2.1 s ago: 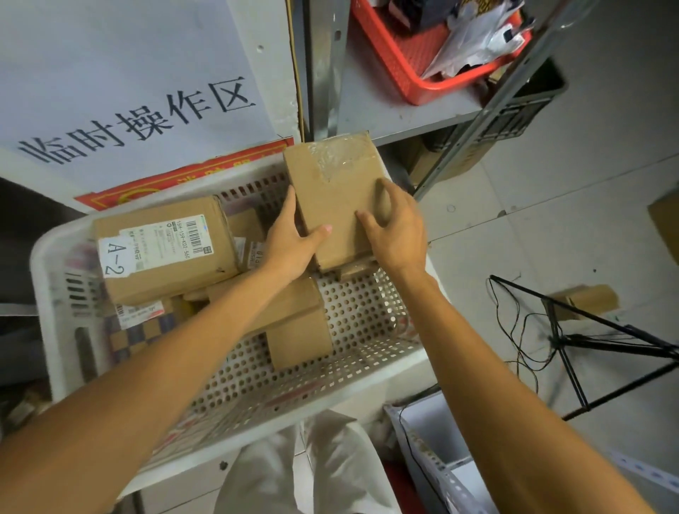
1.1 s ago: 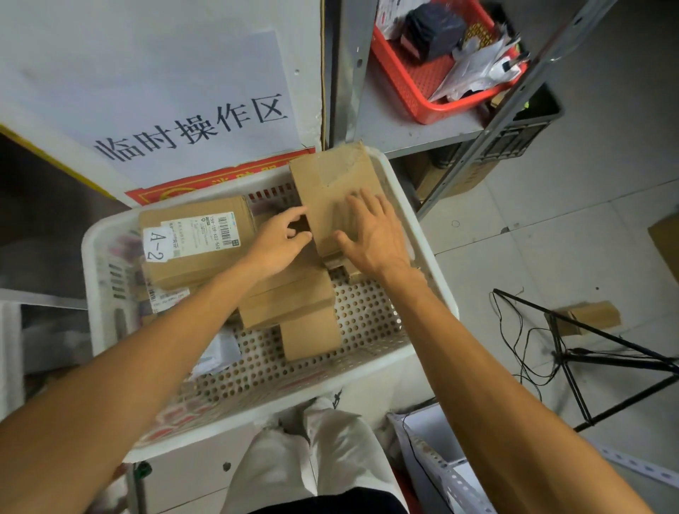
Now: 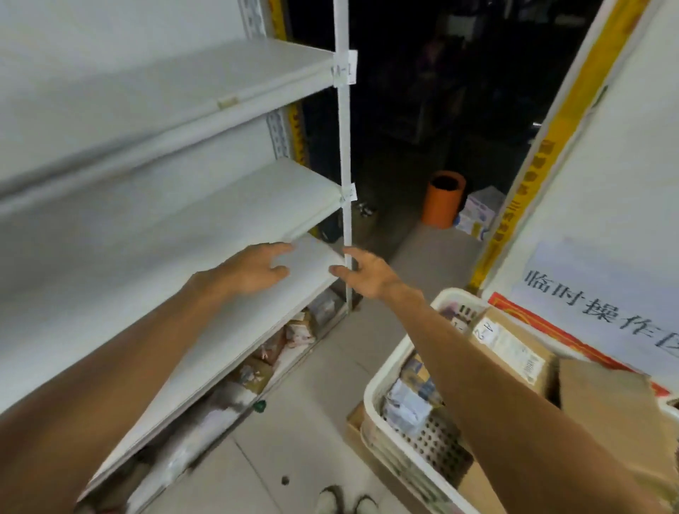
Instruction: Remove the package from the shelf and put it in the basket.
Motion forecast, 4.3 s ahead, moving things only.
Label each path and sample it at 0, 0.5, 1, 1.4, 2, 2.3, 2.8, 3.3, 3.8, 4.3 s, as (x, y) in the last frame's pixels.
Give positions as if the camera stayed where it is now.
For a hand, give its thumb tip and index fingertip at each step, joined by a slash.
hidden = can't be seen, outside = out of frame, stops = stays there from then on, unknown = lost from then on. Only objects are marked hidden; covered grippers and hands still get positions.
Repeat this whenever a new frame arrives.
cardboard box with printed A-2 label: hidden outside outside outside outside outside outside outside outside (20, 155)
left hand: (288, 267)/(293, 243) outside unknown
right hand: (326, 266)/(340, 249) outside unknown

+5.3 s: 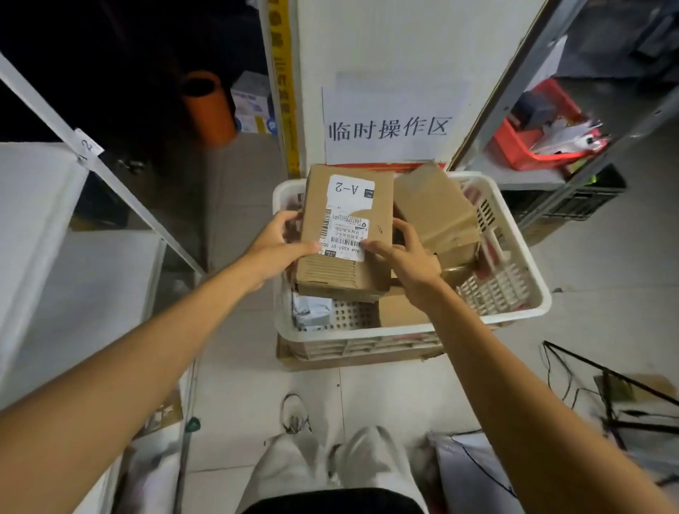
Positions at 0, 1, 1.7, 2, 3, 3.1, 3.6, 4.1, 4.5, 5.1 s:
cardboard box with printed A-2 label: (346, 232) (369, 267) (359, 288) (360, 293) (371, 304) (370, 305) (367, 299) (373, 300) (373, 300) hidden
left hand: (321, 248)/(305, 219) (347, 249)/(331, 249) (351, 300)/(323, 264) (350, 306)/(330, 273) (352, 317)/(341, 285) (346, 318)/(342, 285) (352, 310)/(345, 287) (298, 254)/(298, 240) (62, 252)/(50, 235) unknown
right hand: (364, 247)/(383, 226) (392, 223)/(375, 246) (358, 287)/(368, 279) (364, 296)/(371, 284) (375, 305)/(385, 295) (374, 307)/(383, 298) (373, 304)/(378, 289) (326, 242)/(329, 235) (117, 202)/(120, 187) unknown

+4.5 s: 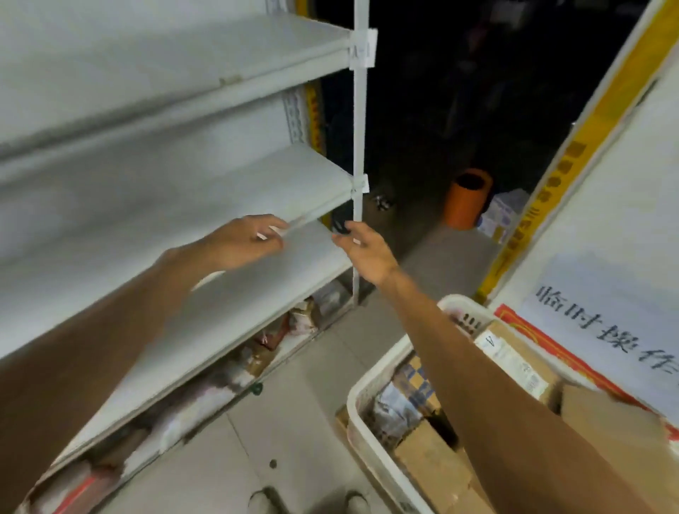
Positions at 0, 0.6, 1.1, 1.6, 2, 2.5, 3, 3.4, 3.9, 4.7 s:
left hand: (284, 243)/(289, 230) outside unknown
right hand: (329, 236)/(340, 227) outside outside outside outside unknown

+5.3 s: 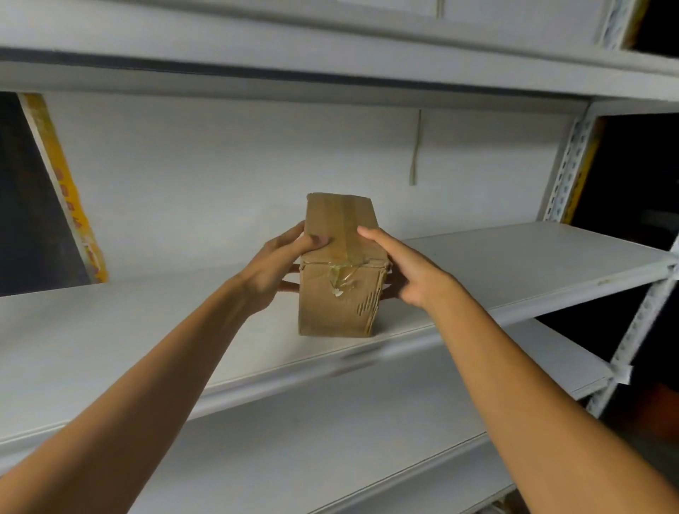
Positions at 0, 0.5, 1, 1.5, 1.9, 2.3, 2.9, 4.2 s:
worn narrow taped cardboard box: (342, 265) (532, 247) outside outside outside outside outside outside
left hand: (325, 235)/(331, 226) (542, 254)/(527, 201) outside outside outside outside outside outside
right hand: (352, 231)/(349, 249) (549, 261)/(555, 230) outside outside outside outside outside outside

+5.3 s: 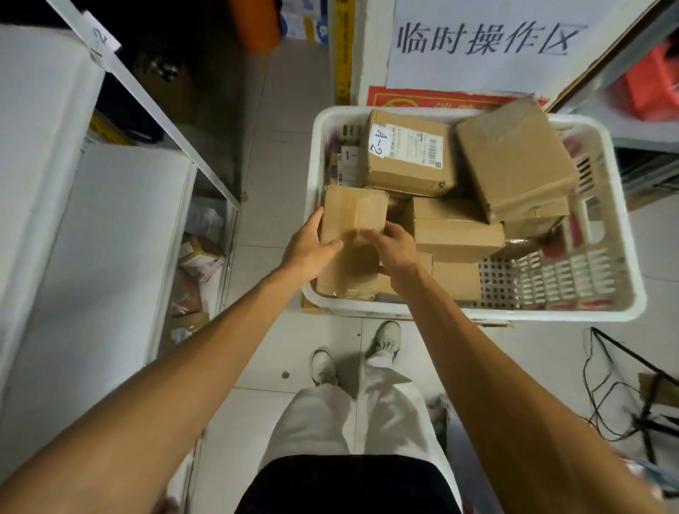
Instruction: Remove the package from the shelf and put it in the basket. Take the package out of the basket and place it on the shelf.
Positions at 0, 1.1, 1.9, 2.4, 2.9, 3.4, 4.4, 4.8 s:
large cardboard box with clear tape patch: (517, 159) (503, 164) (477, 169) (473, 192) (474, 197) (464, 109) outside outside
left hand: (341, 240)/(323, 206) (524, 179)/(524, 157) (527, 180)/(521, 150) (511, 203)/(472, 171) (534, 210)/(476, 187) (518, 122)/(475, 69) unknown
right hand: (361, 233)/(375, 224) (586, 182)/(600, 168) (569, 147)/(566, 149) (553, 182)/(559, 181) (541, 197)/(549, 180) (576, 124)/(563, 104) unknown

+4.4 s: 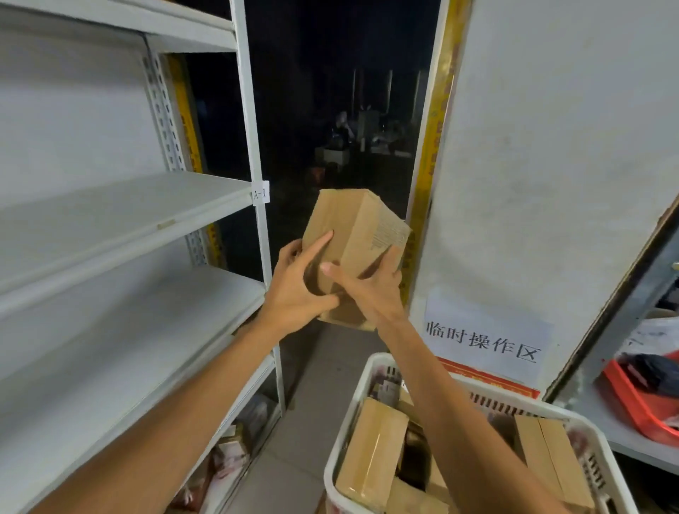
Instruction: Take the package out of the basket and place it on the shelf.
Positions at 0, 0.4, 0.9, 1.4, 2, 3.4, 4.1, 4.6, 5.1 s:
large cardboard box with clear tape patch: (353, 254) (328, 261) (302, 251) (274, 217) (230, 202) (125, 258) outside outside outside
left hand: (345, 295)/(329, 230) (320, 280)/(298, 261) (312, 278)/(282, 269) (272, 260)/(223, 230) (230, 263)/(184, 219) (105, 305)/(85, 268) outside outside outside
right hand: (320, 265)/(393, 241) (320, 272)/(361, 243) (315, 262)/(325, 233) (253, 257)/(304, 202) (198, 236)/(272, 185) (158, 277)/(182, 223) outside outside outside

